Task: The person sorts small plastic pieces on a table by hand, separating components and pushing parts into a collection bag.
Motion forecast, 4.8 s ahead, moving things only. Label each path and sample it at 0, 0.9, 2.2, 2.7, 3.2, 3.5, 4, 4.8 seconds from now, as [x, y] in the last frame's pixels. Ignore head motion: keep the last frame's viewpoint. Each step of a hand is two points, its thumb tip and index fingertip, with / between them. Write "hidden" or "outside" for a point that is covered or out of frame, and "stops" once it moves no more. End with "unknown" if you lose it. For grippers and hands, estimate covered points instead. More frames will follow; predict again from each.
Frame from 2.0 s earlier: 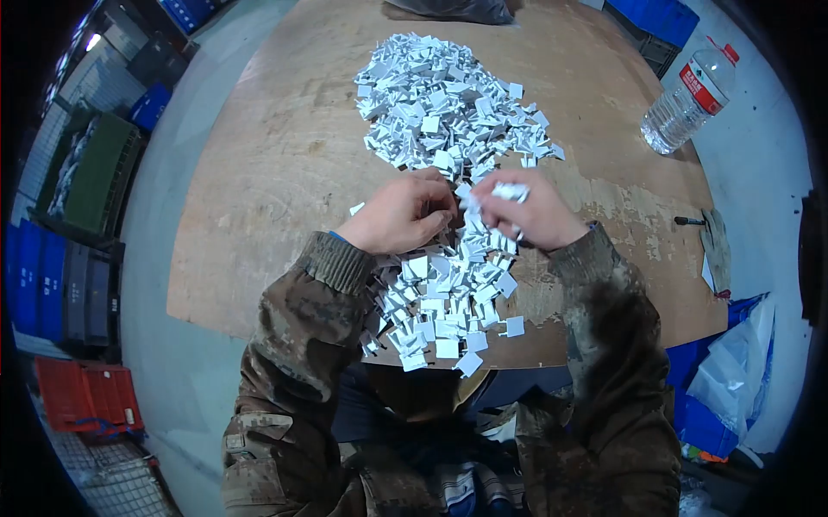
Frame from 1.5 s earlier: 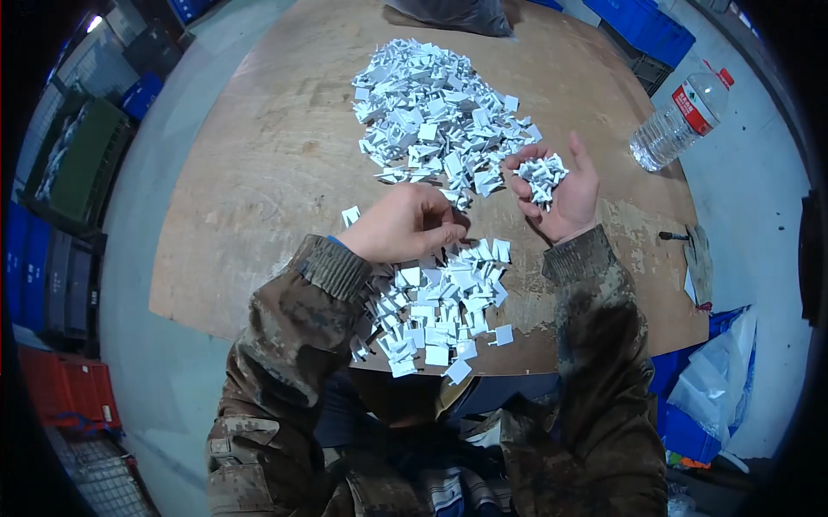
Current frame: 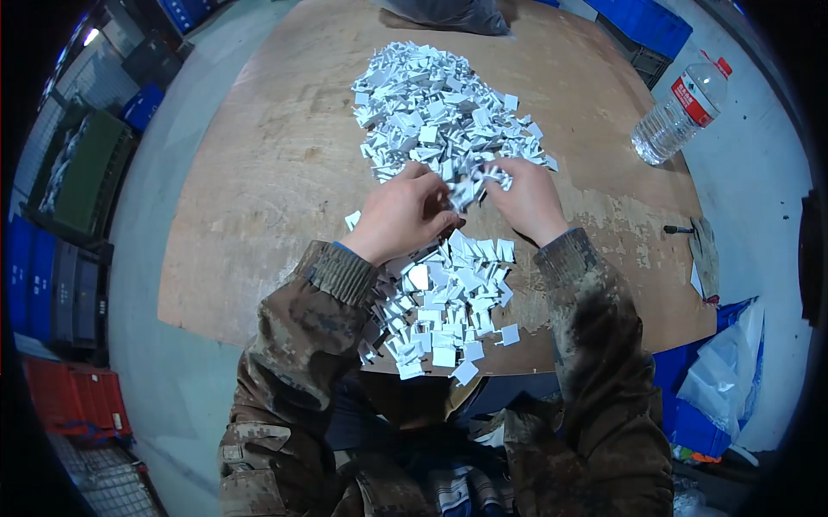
handful of small white plastic pegs: [498, 178] [477, 197] [474, 194] [485, 190] [484, 192] [482, 192] [486, 187] [660, 315]
left hand: [451, 216]/[438, 204] [451, 210]/[445, 207] [421, 228]/[419, 214] [423, 217]/[414, 209] [430, 203]/[429, 201] [427, 185]/[431, 184] [416, 170]/[418, 168] [251, 202]/[254, 181]
right hand: [492, 180]/[492, 171] [472, 208]/[471, 186] [466, 194]/[471, 181] [478, 194]/[484, 181] [477, 194]/[484, 182] [476, 194]/[483, 178] [482, 188]/[489, 173] [669, 289]/[662, 284]

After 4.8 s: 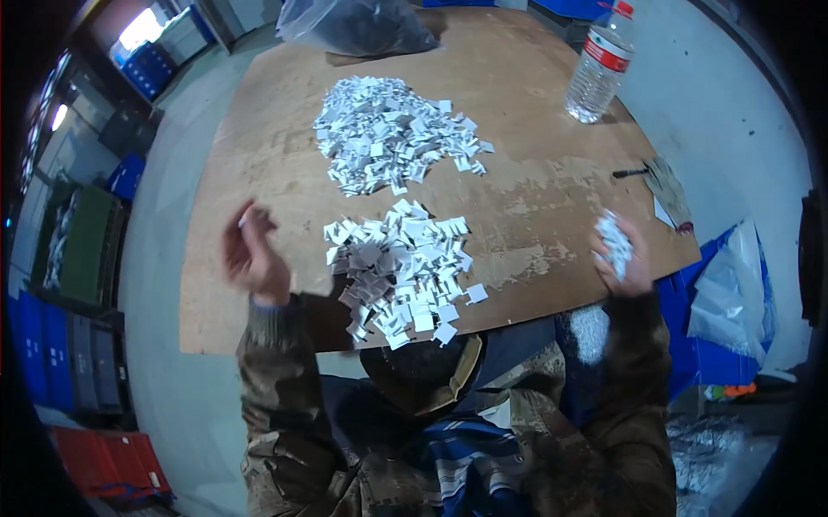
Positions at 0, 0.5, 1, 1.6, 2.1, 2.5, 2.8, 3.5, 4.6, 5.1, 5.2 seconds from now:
left hand: [249, 219]/[249, 204] [546, 400]/[547, 387] [487, 403]/[490, 378] [364, 323]/[326, 278] [375, 284]/[353, 226] [363, 298]/[361, 269] [377, 333]/[369, 301] [364, 323]/[354, 298] [384, 268]/[372, 221] [371, 297]/[364, 260] [371, 310]/[361, 273]
right hand: [614, 219]/[607, 217] [605, 331]/[601, 333] [594, 329]/[607, 321] [446, 312]/[450, 230] [424, 287]/[399, 222] [435, 270]/[420, 233] [433, 305]/[434, 258] [427, 277]/[418, 231] [411, 236]/[385, 209] [435, 268]/[419, 231] [440, 280]/[429, 241]

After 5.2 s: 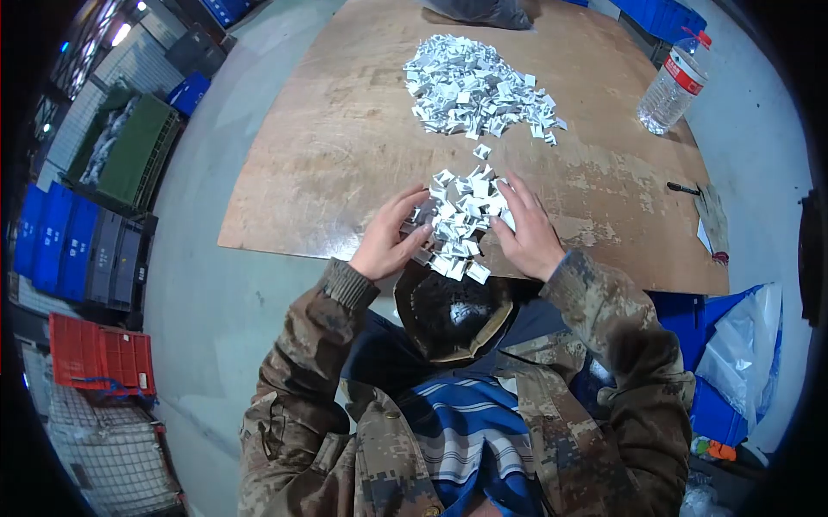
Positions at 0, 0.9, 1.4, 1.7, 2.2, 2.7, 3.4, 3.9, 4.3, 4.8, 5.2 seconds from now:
small pile of flat white plastic tabs: [461, 217] [457, 219] [461, 228] [460, 228] [460, 229] [460, 250] [451, 305] hidden hidden hidden hidden
left hand: [429, 232]/[428, 197] [446, 216]/[436, 172] [466, 233]/[467, 180] [439, 219]/[449, 183] [449, 225]/[462, 186] [453, 257]/[459, 226] [415, 307]/[419, 306] [371, 199]/[357, 176] [412, 82]/[392, 77] [434, 23]/[435, 35] [475, 46]/[477, 49]
right hand: [497, 224]/[496, 186] [491, 180]/[495, 143] [471, 215]/[466, 181] [487, 212]/[472, 177] [481, 228]/[470, 189] [469, 268]/[460, 229] [482, 322]/[472, 303] [559, 180]/[570, 152] [520, 76]/[529, 71] [499, 63]/[501, 54] [491, 49]/[494, 43]

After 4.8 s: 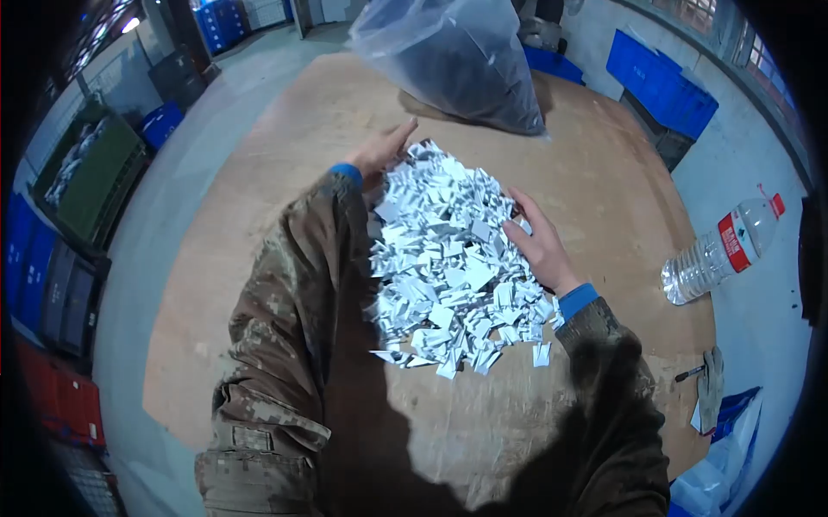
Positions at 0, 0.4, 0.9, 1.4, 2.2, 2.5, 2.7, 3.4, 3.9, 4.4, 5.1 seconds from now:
large pile of white plastic pieces: [453, 261] [461, 278] [445, 309] [439, 348] [427, 360] [427, 365] [432, 338] [448, 348] [439, 343] stops
left hand: [412, 124]/[411, 138] [469, 181]/[471, 179] [402, 214]/[405, 198] [338, 312]/[356, 279] [387, 404]/[362, 347] [308, 332]/[308, 291] [358, 345]/[356, 295] [426, 452]/[410, 402] [374, 444]/[372, 427] [401, 455]/[400, 446] [414, 470]/[390, 457]
right hand: [504, 225]/[506, 196] [494, 192]/[498, 170] [469, 256]/[450, 228] [521, 312]/[512, 276] [433, 408]/[464, 334] [430, 471]/[437, 415] [420, 432]/[422, 366] [443, 473]/[434, 432] [430, 465]/[422, 442] [428, 459]/[435, 448] [435, 449]/[437, 441]

